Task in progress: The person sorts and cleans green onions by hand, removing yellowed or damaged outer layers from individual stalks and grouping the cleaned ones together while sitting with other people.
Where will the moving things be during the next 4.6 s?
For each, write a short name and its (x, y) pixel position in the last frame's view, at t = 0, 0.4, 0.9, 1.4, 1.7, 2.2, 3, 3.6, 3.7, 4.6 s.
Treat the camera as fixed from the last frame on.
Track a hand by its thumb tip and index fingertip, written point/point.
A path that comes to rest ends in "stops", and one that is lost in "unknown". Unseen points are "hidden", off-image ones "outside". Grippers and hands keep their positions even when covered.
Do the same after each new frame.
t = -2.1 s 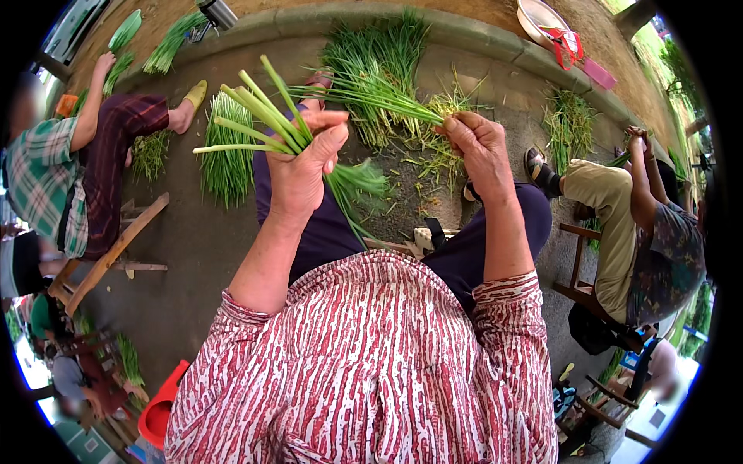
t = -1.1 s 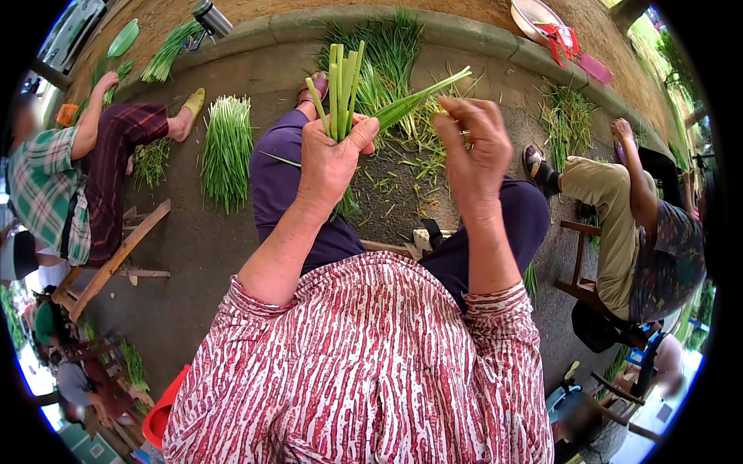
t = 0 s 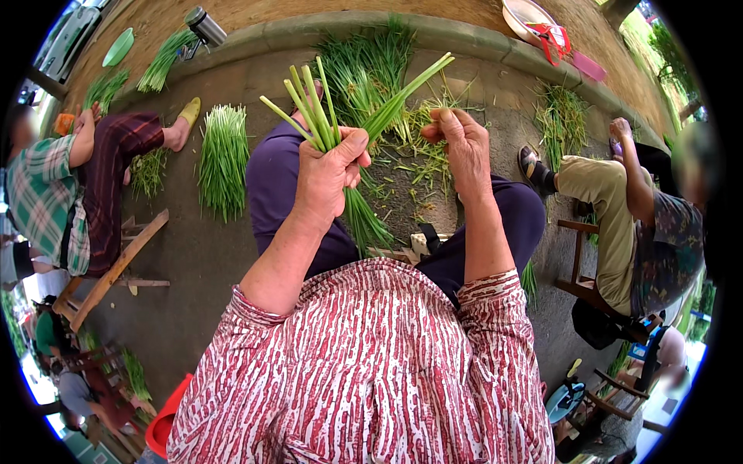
bunch of cleaned green onions: (334, 160) (346, 165) (340, 172) (348, 173) (354, 179) (347, 181) (349, 183) (336, 172) (319, 169) (286, 158)
few green onion stalks: (377, 122) (393, 124) (384, 133) (394, 137) (401, 140) (390, 151) (394, 152) (408, 138) (417, 141) (341, 141)
left hand: (363, 132)/(363, 141) (374, 138)/(377, 151) (363, 145)/(367, 158) (372, 150)/(376, 163) (390, 155)/(390, 151) (375, 164)/(378, 171) (374, 165)/(381, 177) (363, 147)/(371, 142) (337, 135)/(346, 134) (257, 98)/(266, 102)
right hand: (440, 115)/(431, 115) (419, 106)/(414, 119) (479, 93)/(474, 102) (417, 114)/(412, 111) (424, 108)/(428, 123) (494, 103)/(490, 110) (504, 95)/(498, 108) (421, 122)/(407, 125) (431, 117)/(415, 120) (426, 149)/(404, 172)

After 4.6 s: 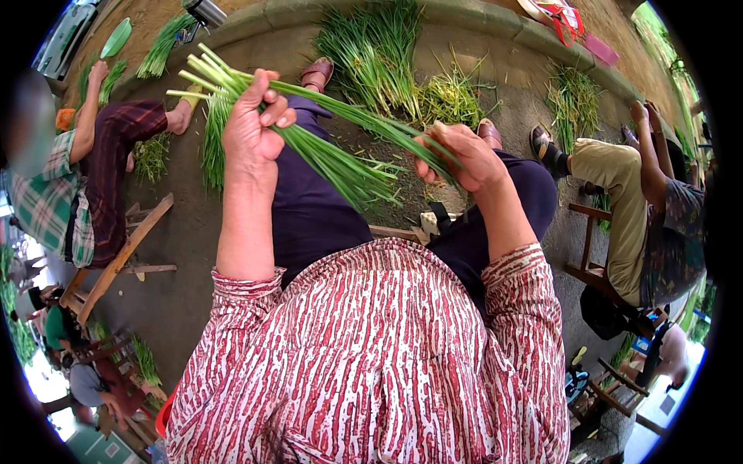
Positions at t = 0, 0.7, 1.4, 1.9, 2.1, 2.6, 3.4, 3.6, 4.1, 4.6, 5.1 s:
bunch of cleaned green onions: (290, 133) (273, 149) (274, 152) (253, 145) (251, 141) (256, 142) (268, 144) (268, 144) (265, 144) (273, 142) (281, 132)
few green onion stalks: (348, 114) (334, 106) (330, 117) (274, 91) (276, 82) (284, 83) (300, 93) (299, 94) (295, 91) (315, 94) (316, 112)
left hand: (258, 73)/(268, 77) (209, 100)/(220, 102) (205, 105)/(214, 104) (173, 111)/(185, 111) (172, 110)/(182, 115) (179, 109)/(189, 110) (189, 104)/(200, 104) (190, 104)/(200, 106) (181, 109)/(193, 110) (197, 100)/(210, 101) (270, 92)/(289, 93)
right hand: (438, 121)/(416, 146) (480, 126)/(439, 147) (448, 143)/(442, 151) (465, 138)/(468, 129) (446, 139)/(462, 125) (453, 146)/(457, 156) (440, 92)/(438, 88) (440, 92)/(444, 95) (466, 127)/(466, 126) (472, 131)/(473, 124) (403, 105)/(396, 84)

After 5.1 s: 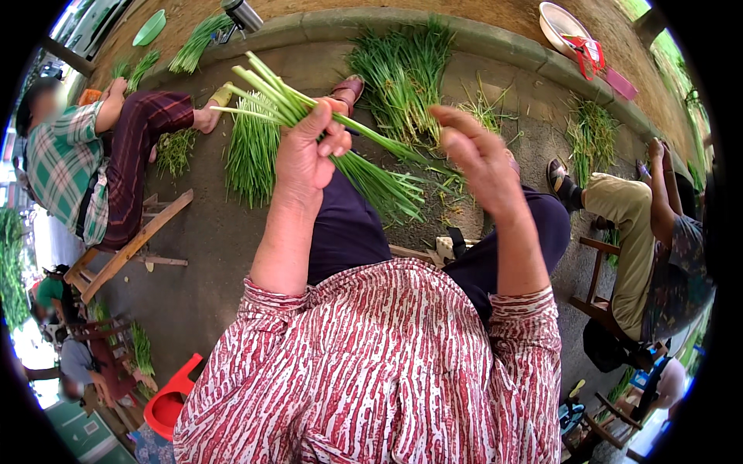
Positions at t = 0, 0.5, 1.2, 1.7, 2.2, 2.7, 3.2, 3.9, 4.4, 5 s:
bunch of cleaned green onions: (325, 145) (351, 145) (365, 156) (387, 167) (389, 173) (381, 174) (385, 175) (395, 177) (389, 179) (394, 182)
few green onion stalks: (360, 130) (402, 137) (390, 166) (413, 168) (418, 172) (407, 172) (413, 177) (419, 187) (418, 180) (423, 188)
left hand: (319, 105)/(336, 108) (376, 121)/(383, 113) (387, 131)/(388, 138) (416, 150)/(416, 156) (417, 162)/(416, 167) (408, 157)/(410, 162) (415, 165)/(417, 168) (426, 173)/(428, 178) (415, 170)/(419, 171) (425, 178)/(426, 181)
right hand: (442, 134)/(436, 112) (412, 149)/(401, 152) (401, 172)/(402, 163) (428, 136)/(432, 149) (474, 122)/(471, 138) (475, 138)/(475, 118) (446, 149)/(447, 130) (455, 107)/(444, 112) (485, 104)/(467, 113) (454, 120)/(448, 112)

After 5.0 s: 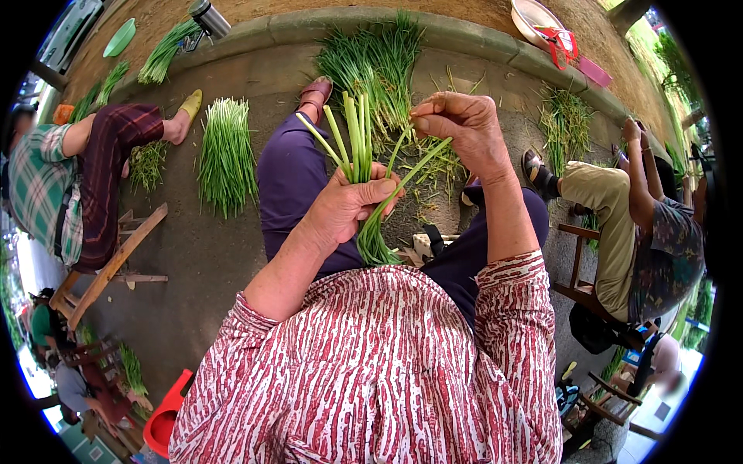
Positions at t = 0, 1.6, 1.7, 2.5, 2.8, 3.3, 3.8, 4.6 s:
bunch of cleaned green onions: (362, 188) (335, 159) (326, 158) (264, 152) (264, 161) (261, 179) (260, 167) (255, 174)
left hand: (393, 181)/(395, 184) (362, 147)/(359, 155) (348, 139)/(348, 150) (197, 115)/(209, 135) (173, 132)/(184, 154) (166, 152)/(179, 172) (161, 142)/(171, 162) (138, 160)/(153, 171)
right hand: (420, 121)/(413, 113) (403, 97)/(390, 107) (418, 91)/(405, 103) (481, 174)/(476, 167) (465, 169)/(458, 163) (408, 142)/(398, 145) (418, 134)/(426, 145) (451, 159)/(439, 165)

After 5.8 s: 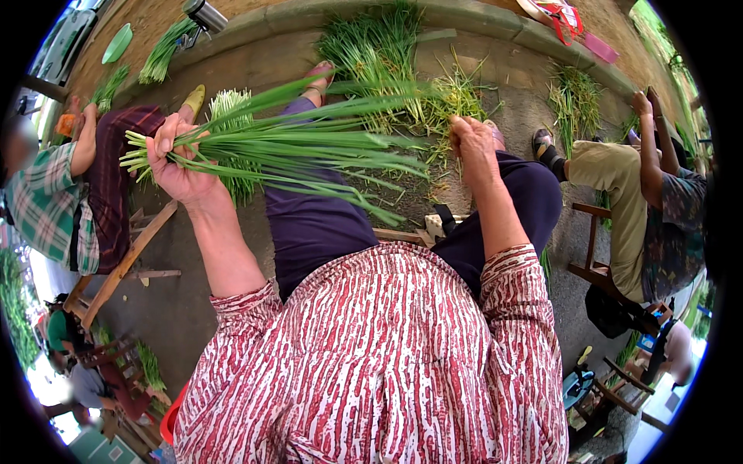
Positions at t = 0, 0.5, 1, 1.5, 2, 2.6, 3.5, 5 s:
bunch of cleaned green onions: (250, 147) (255, 145) (318, 125) (340, 134) (307, 153) (277, 127) (299, 87) (324, 113)
left hand: (146, 140)/(160, 154) (163, 135)/(172, 146) (337, 111)/(347, 126) (362, 122)/(370, 120) (293, 117)/(307, 133) (252, 78)/(267, 77) (307, 49)/(312, 50) (330, 72)/(333, 74)
right hand: (452, 117)/(451, 135) (502, 125)/(505, 114) (346, 195)/(373, 105) (362, 182)/(368, 126) (366, 206)/(370, 194) (450, 159)/(452, 146) (499, 127)/(444, 104) (616, 114)/(579, 59)

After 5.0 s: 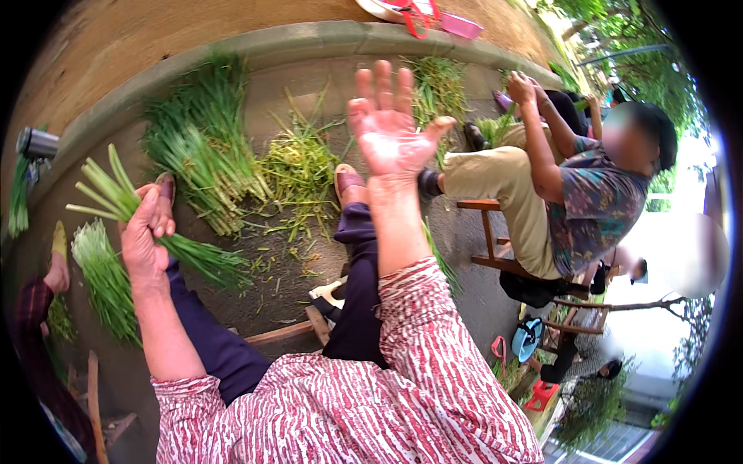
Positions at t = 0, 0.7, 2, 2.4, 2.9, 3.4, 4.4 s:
bunch of cleaned green onions: (160, 232) (134, 226) (115, 234) (121, 234) (132, 222) (129, 219) (155, 212)
few green onion stalks with yellowed ends: hidden hidden (234, 150) (230, 132) (188, 130) (168, 160) (172, 189)
left hand: (151, 190)/(155, 186) (135, 192)/(137, 190) (118, 198)/(124, 194) (120, 197)/(124, 196) (136, 188)/(141, 184) (126, 186)/(138, 179) (167, 182)/(166, 180)
right hand: (460, 122)/(407, 71) (290, 173)/(285, 143) (247, 168)/(246, 166) (270, 167)/(268, 166) (252, 179)/(248, 177) (238, 204)/(234, 204) (212, 191)/(217, 186)

